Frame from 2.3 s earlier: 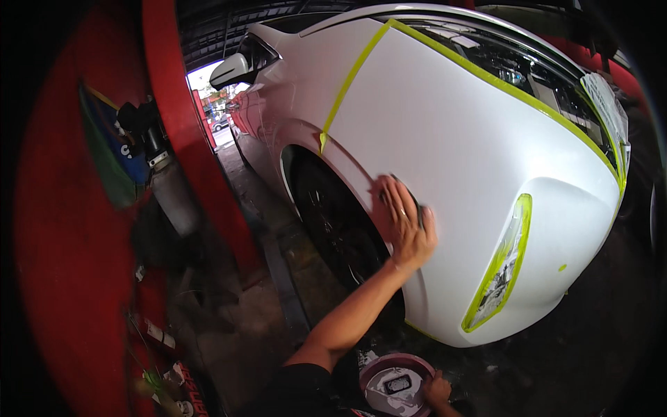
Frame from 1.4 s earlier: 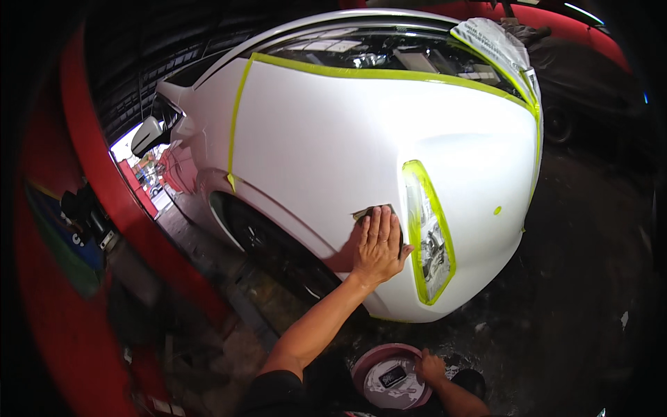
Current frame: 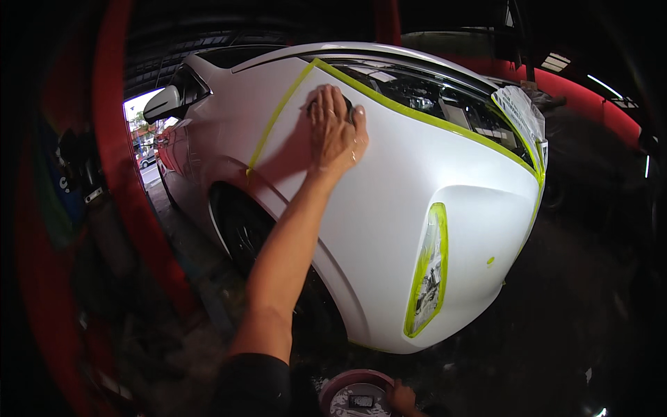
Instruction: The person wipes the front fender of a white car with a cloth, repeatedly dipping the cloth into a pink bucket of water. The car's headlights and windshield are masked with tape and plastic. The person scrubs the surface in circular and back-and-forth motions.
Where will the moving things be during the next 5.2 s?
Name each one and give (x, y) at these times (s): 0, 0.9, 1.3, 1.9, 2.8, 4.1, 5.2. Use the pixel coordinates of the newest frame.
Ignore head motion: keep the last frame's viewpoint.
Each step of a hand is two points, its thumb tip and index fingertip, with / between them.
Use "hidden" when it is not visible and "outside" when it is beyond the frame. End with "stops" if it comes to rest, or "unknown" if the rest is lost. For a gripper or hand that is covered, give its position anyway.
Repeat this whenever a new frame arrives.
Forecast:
dark grey sanding cloth pad: (330, 105) (320, 87) (345, 116) (313, 121) (339, 244) (349, 173) (406, 154)
left hand: (411, 159)/(394, 123) (356, 84)/(325, 71) (369, 106)/(335, 87) (341, 123)/(308, 104) (357, 247)/(333, 219) (375, 180)/(345, 151) (448, 197)/(421, 157)

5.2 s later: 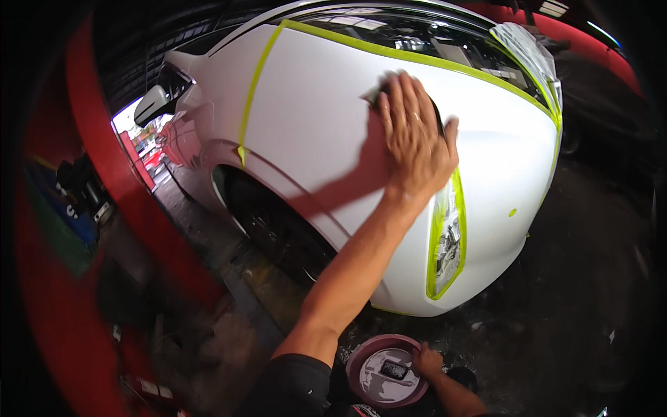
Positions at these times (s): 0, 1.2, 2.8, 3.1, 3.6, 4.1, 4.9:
dark grey sanding cloth pad: (401, 104) (267, 140) (395, 213) (404, 357) (397, 383) (437, 312) (551, 146)
left hand: (456, 148)/(418, 106) (284, 128)/(260, 136) (431, 234)/(410, 198) (397, 344)/(400, 347) (393, 391)/(389, 388) (374, 184)/(361, 147) (369, 192)/(382, 151)
right hand: (414, 352)/(423, 351) (416, 355)/(426, 353) (418, 355)/(430, 351) (410, 356)/(417, 351) (399, 387)/(408, 381) (437, 322)/(444, 317) (543, 140)/(545, 139)

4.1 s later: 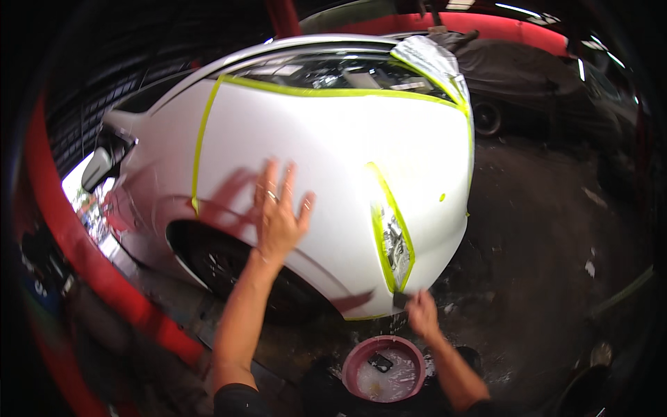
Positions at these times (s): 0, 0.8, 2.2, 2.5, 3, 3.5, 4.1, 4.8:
dark grey sanding cloth pad: (403, 300) (460, 128) (448, 114) (423, 114) (462, 119) (415, 128) (404, 120) (410, 109)
left hand: (312, 204)/(295, 176) (310, 212)/(313, 175) (310, 198)/(296, 153) (302, 201)/(288, 156) unknown
right hand: (407, 308)/(411, 302) (452, 125)/(454, 124) (411, 122)/(418, 107) (405, 122)/(412, 106) (446, 116)/(457, 110) (413, 141)/(423, 120) (396, 121)/(411, 108) (389, 112)/(397, 96)

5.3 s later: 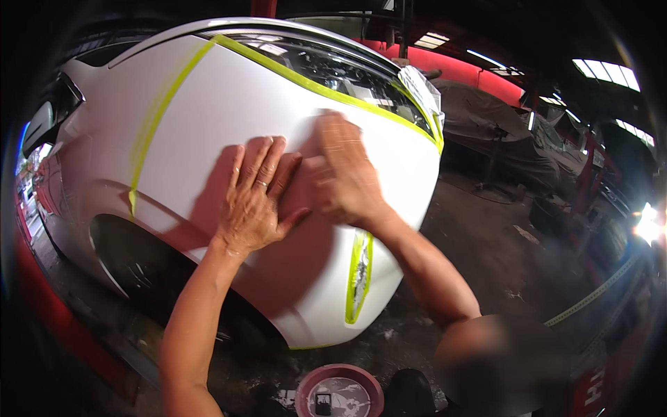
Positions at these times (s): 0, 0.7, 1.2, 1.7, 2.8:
dark grey sanding cloth pad: (333, 131) (387, 186) (442, 182) (397, 236) (381, 191)
left hand: (306, 207)/(299, 152) (301, 203)/(287, 148) (302, 200)/(289, 144) (305, 201)/(288, 143) (312, 203)/(300, 148)
right hand: (347, 167)/(360, 126) (375, 190)/(402, 176) (430, 176)/(438, 173) (372, 252)/(385, 228) (370, 230)/(375, 196)

